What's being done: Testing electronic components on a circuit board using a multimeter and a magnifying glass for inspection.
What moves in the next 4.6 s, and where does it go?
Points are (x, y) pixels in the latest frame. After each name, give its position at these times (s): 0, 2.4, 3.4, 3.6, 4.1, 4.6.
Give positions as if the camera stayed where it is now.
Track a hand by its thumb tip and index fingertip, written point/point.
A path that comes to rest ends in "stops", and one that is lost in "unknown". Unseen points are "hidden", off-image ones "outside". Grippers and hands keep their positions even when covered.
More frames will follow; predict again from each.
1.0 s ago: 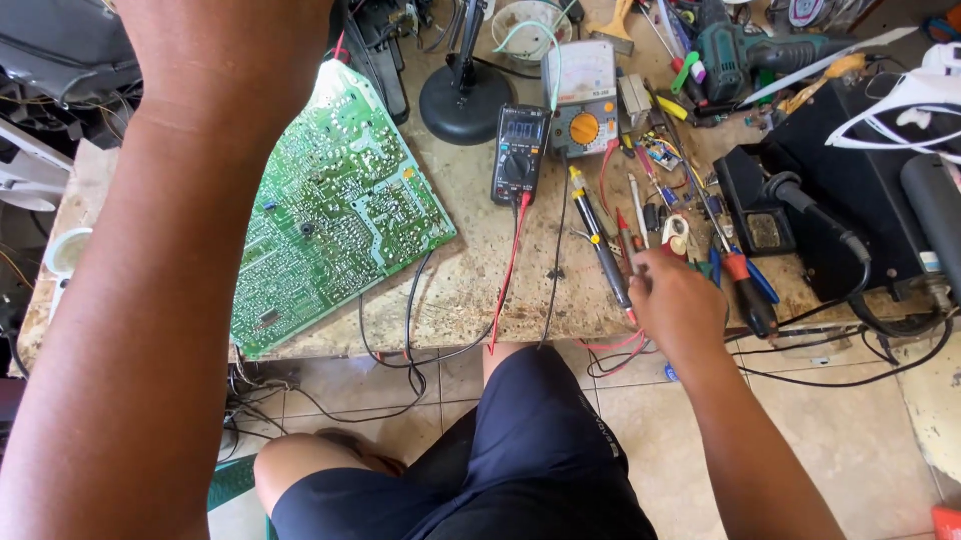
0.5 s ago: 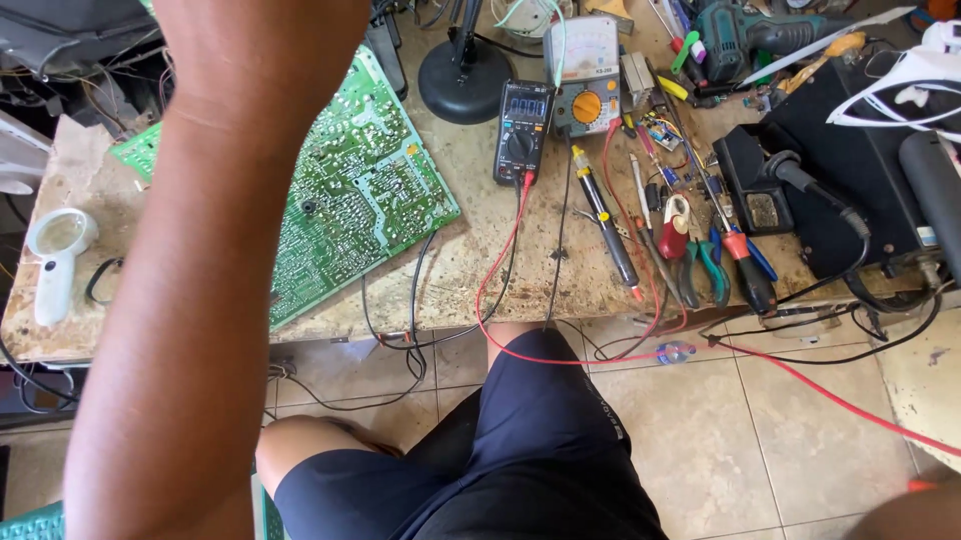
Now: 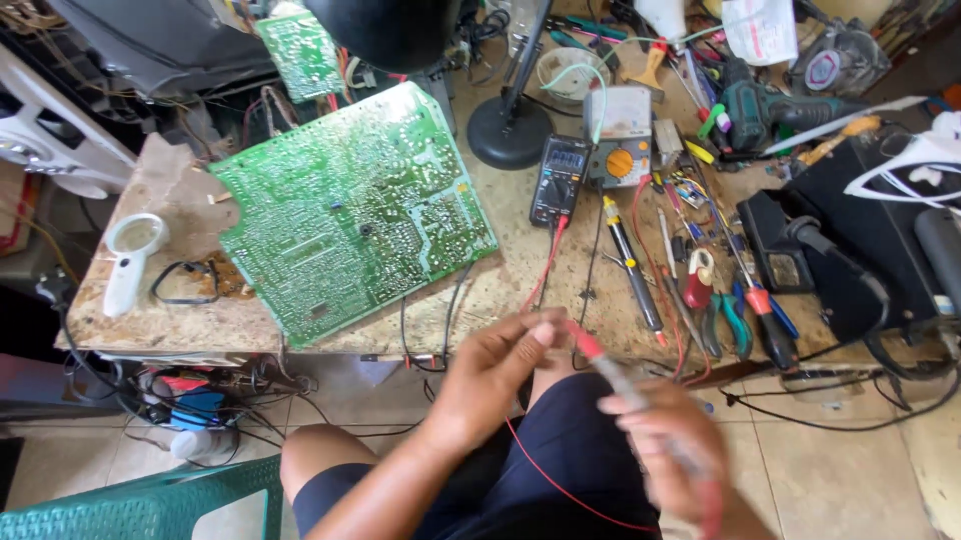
red and grey multimeter probe: (616, 378) hidden (583, 294) (579, 290) (454, 252) (443, 255)
black power plug with cord: hidden outside (216, 308) (217, 314) (322, 440) (307, 444)
left hand: (548, 335)/(562, 312) outside (236, 308)/(200, 303) (235, 310)/(200, 317) (322, 446)/(312, 451) (311, 452)/(302, 461)

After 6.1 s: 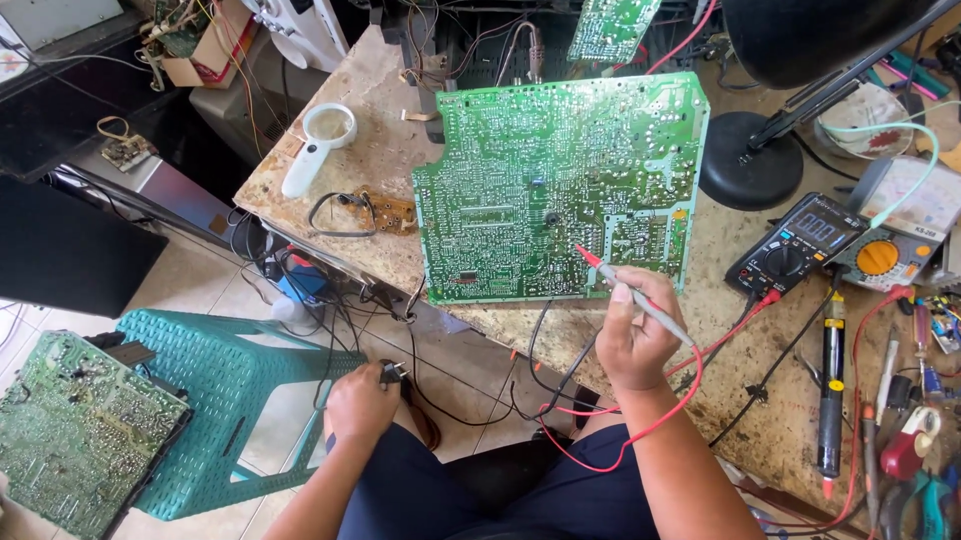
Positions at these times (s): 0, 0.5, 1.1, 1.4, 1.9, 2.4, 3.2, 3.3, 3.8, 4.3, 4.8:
red and grey multimeter probe: (626, 288) (623, 282) (615, 280) (609, 280) (607, 281) (599, 276) stops
black power plug with cord: (392, 372) (391, 372) (393, 371) (393, 370) (391, 372) (347, 345) (301, 289) (304, 287) (312, 279) stops
left hand: (390, 384)/(380, 385) (389, 382)/(380, 385) (391, 379)/(381, 384) (390, 381)/(381, 384) (389, 385)/(380, 389) (362, 351)/(359, 353) (325, 282)/(318, 277) (326, 281)/(319, 276) stops
right hand: (626, 294)/(620, 276) (620, 288)/(616, 269) (611, 281)/(608, 267) (601, 281)/(600, 268) (597, 284)/(597, 268) (592, 280)/(587, 267) (586, 273)/(579, 264) stops

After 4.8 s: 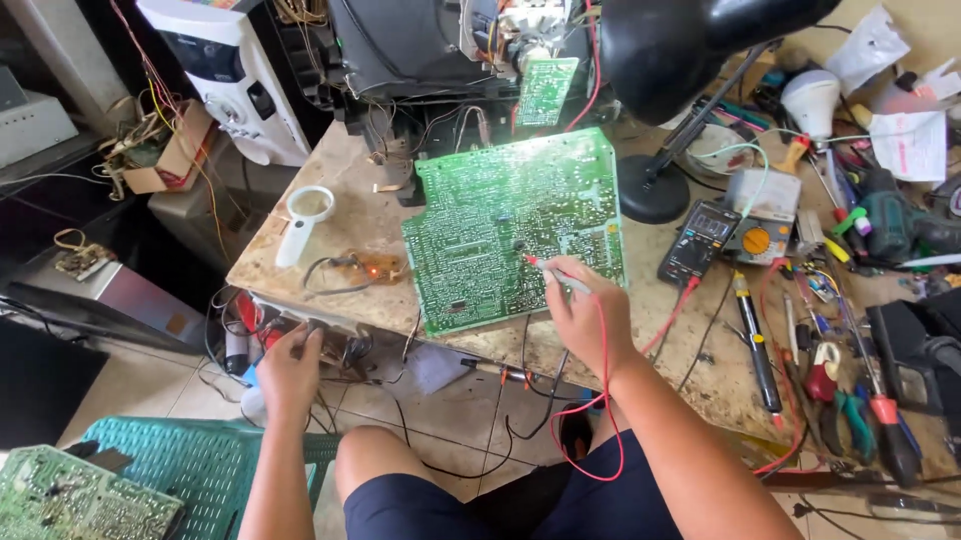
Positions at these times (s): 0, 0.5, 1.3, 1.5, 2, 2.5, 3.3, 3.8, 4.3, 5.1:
red and grey multimeter probe: (560, 278) (561, 276) (560, 275) (561, 275) (560, 275) (561, 275) (564, 273) (669, 341) (680, 351) (675, 348)
black power plug with cord: (303, 336) (305, 338) (302, 339) (302, 341) (304, 341) (302, 344) (381, 430) (422, 472) stops
left hand: (318, 334)/(310, 335) (322, 332)/(314, 334) (320, 334)/(311, 334) (318, 335)/(310, 334) (318, 336)/(309, 337) (318, 337)/(310, 337) (377, 443)/(381, 425) (394, 379)/(384, 347) (373, 249)/(378, 224) (366, 237)/(391, 220)
right hand: (551, 281)/(544, 271) (553, 280)/(544, 273) (552, 279)/(544, 271) (553, 279)/(545, 270) (550, 280)/(545, 272) (550, 280)/(544, 272) (555, 275)/(546, 273) (658, 341)/(654, 324) (669, 347)/(668, 332) (665, 346)/(664, 331)

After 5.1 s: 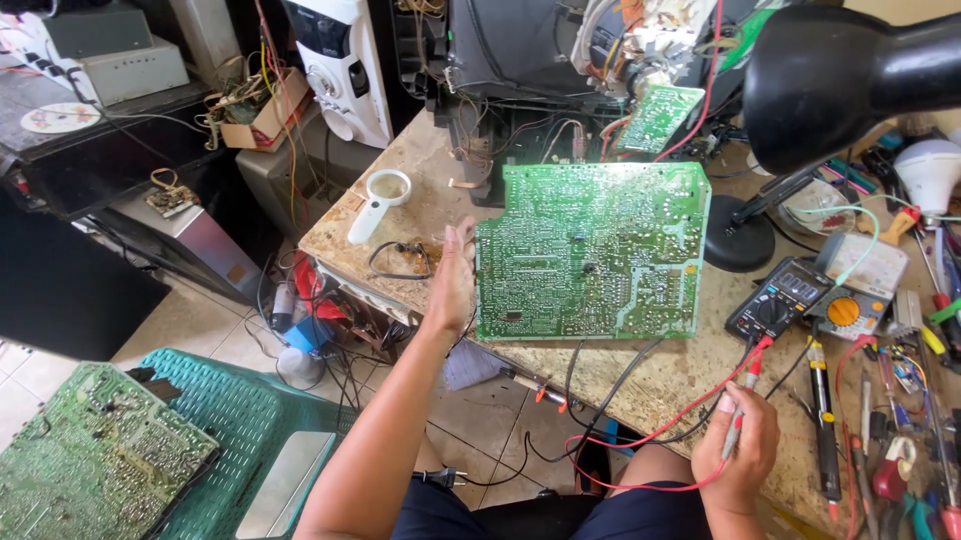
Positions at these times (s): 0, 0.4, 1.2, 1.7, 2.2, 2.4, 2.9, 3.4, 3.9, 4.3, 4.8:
left hand: (449, 230)/(469, 217) (446, 231)/(470, 213) (445, 241)/(469, 215) (441, 251)/(464, 239) (452, 253)/(463, 242) (463, 250)/(462, 243) (472, 256)/(463, 251) (471, 256)/(462, 251) (471, 257)/(463, 250) (469, 259)/(465, 249) (472, 258)/(470, 245)

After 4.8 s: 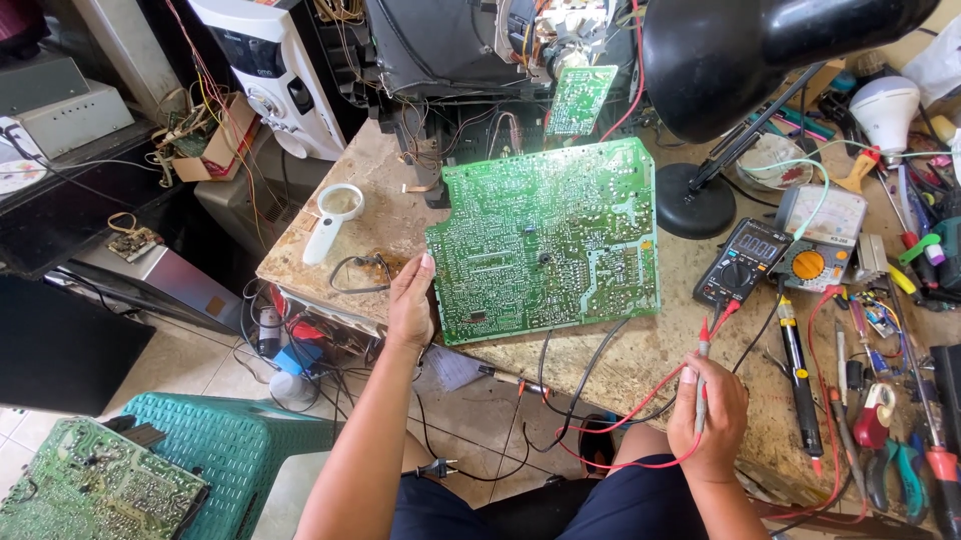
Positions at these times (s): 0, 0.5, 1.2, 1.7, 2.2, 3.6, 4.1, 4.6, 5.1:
red and grey multimeter probe: (701, 375) (702, 378) (594, 326) (594, 316) (597, 320) (605, 303) stops
black power plug with cord: (435, 469) (435, 469) (435, 469) (435, 469) (435, 469) (434, 475) (417, 454) (337, 351) (331, 348)
left hand: (431, 263)/(429, 249) (430, 263)/(432, 252) (427, 260)/(433, 253) (428, 261)/(434, 252) (428, 261)/(433, 251) (439, 479)/(422, 462) (413, 459)/(413, 458) (344, 351)/(334, 352) (342, 343)/(334, 341)
right hand: (689, 375)/(688, 358) (691, 379)/(691, 357) (586, 335)/(589, 320) (589, 328)/(588, 311) (590, 325)/(590, 309) (601, 306)/(591, 299) stops

